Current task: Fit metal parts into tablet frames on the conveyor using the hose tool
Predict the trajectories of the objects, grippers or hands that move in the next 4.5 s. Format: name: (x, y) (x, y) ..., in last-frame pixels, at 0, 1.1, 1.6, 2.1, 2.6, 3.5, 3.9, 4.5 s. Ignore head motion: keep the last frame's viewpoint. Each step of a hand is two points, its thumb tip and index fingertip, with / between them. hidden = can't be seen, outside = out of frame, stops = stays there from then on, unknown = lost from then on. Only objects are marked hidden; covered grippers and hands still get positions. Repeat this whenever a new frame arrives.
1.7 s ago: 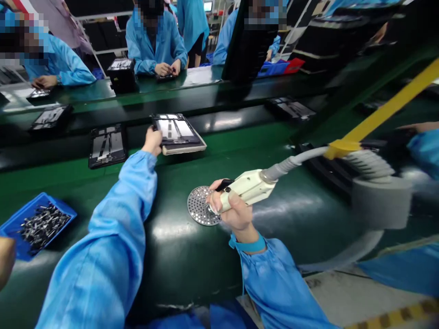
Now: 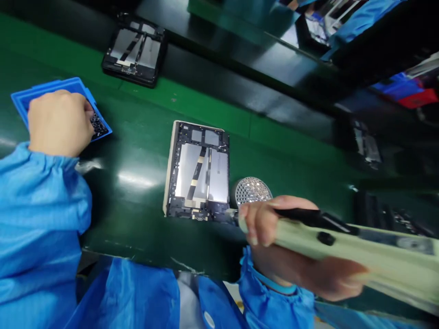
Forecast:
pale green electric screwdriver with hose: (350, 251) hidden hidden hidden (371, 197) (354, 205) (339, 191) (271, 74)
small metal bracket: hidden hidden hidden hidden (213, 149) (191, 130) (187, 136) (189, 137)
left hand: (76, 91)/(83, 110) (87, 113)/(84, 106) unknown

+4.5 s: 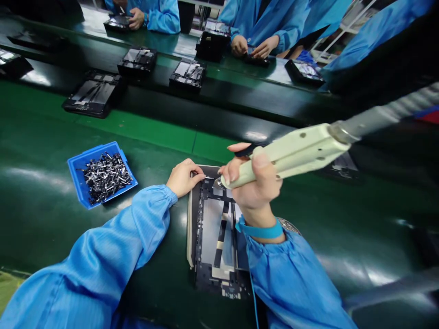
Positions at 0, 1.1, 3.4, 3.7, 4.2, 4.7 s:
pale green electric screwdriver with hose: (288, 155) (394, 164) outside outside outside outside
black tablet frame with silver battery: (341, 164) (341, 164) (286, 126) (225, 187) (227, 239) (227, 239)
left hand: (202, 175)/(203, 177) (197, 171)/(198, 174) (266, 116)/(262, 104) (193, 182)/(180, 161) (201, 223)/(186, 214) (278, 225)/(270, 226)
right hand: (254, 147)/(234, 155) (340, 154)/(275, 135) outside/(422, 234) outside/(422, 246) outside/(405, 241) outside/(428, 248)

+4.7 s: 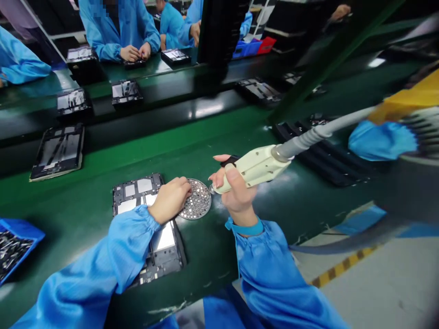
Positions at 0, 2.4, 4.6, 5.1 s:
pale green electric screwdriver with hose: (254, 168) (250, 169) (101, 302) (111, 304)
left hand: (189, 192)/(188, 195) (163, 193)/(163, 166) unknown
right hand: (224, 166)/(218, 160) (221, 169)/(211, 167) (109, 302)/(102, 282) outside/(115, 295)

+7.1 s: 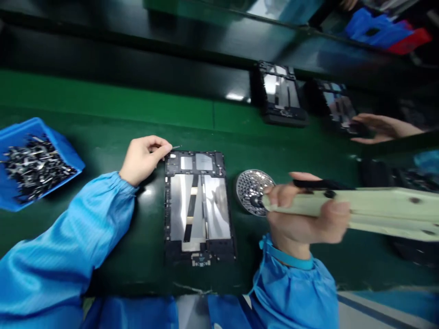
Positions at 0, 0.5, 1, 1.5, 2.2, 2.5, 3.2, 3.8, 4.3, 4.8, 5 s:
pale green electric screwdriver with hose: (360, 208) (330, 196) (249, 107) (190, 94) hidden outside (410, 208) (380, 194) (363, 199) (426, 229) outside
black tablet frame with silver battery: (199, 207) (199, 207) (199, 207) (199, 207) (199, 207) (196, 202) (135, 75) (98, 75) stops
black tablet frame with silver battery: (281, 93) (281, 93) (281, 93) (281, 93) (281, 93) (281, 93) (281, 93) (281, 93) (281, 93) (224, 68) (219, 74)
left hand: (169, 148)/(168, 150) (170, 148)/(170, 152) (172, 152)/(174, 155) (173, 151)/(174, 157) (166, 148)/(166, 151) (214, 261)/(223, 234) (168, 115)/(172, 97) (185, 123)/(186, 118) (191, 96)/(182, 90) (202, 74)/(188, 68) (189, 81)/(173, 62)
right hand: (346, 202)/(295, 178) (394, 204)/(299, 161) (224, 97)/(194, 108) (158, 84)/(160, 115) unknown

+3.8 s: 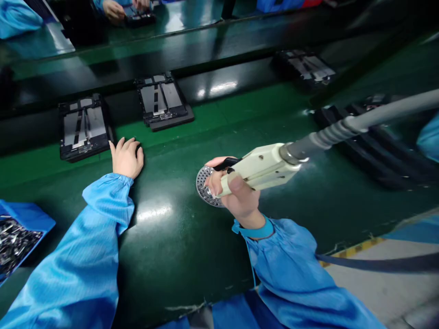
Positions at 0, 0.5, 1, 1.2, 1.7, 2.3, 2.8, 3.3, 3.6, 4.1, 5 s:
pale green electric screwdriver with hose: (259, 169) (249, 178) (296, 188) (308, 190) (254, 279) (159, 280) (154, 280) hidden (284, 204) (279, 182) (252, 197)
black tablet frame with silver battery: (163, 101) (163, 101) (145, 103) (137, 112) (148, 205) (156, 207) stops
small metal bracket: hidden hidden hidden hidden hidden hidden hidden hidden (109, 196) (106, 185) hidden
left hand: (141, 149)/(143, 144) (137, 126)/(131, 123) (141, 106)/(130, 105) (127, 118)/(111, 109) (151, 232)/(127, 203) (60, 214)/(50, 233) (53, 215)/(50, 232) (0, 232)/(13, 210) (108, 202)/(109, 189) (117, 187)/(114, 180) (111, 180)/(102, 181)
right hand: (232, 177)/(211, 165) (225, 190)/(206, 169) (268, 192)/(238, 168) (279, 192)/(245, 169) (266, 294)/(204, 224) (147, 281)/(143, 242) (134, 285)/(145, 252) unknown

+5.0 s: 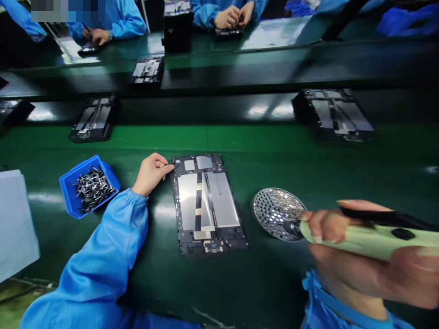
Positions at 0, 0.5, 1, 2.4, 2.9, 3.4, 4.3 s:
pale green electric screwdriver with hose: (377, 242) (379, 245) (397, 256) (356, 248) (356, 246) (356, 244) (372, 239)
small metal bracket: hidden hidden hidden hidden (170, 164) (165, 159) (178, 158)
left hand: (175, 166)/(166, 164) (171, 162)/(174, 161) (171, 158)/(173, 152) (163, 161)/(166, 156) (166, 168)/(170, 166) (161, 156)/(167, 155) (174, 162)/(178, 157)
right hand: outside/(343, 207) (421, 256)/(341, 210) (429, 261)/(352, 216) (388, 241)/(337, 212) unknown

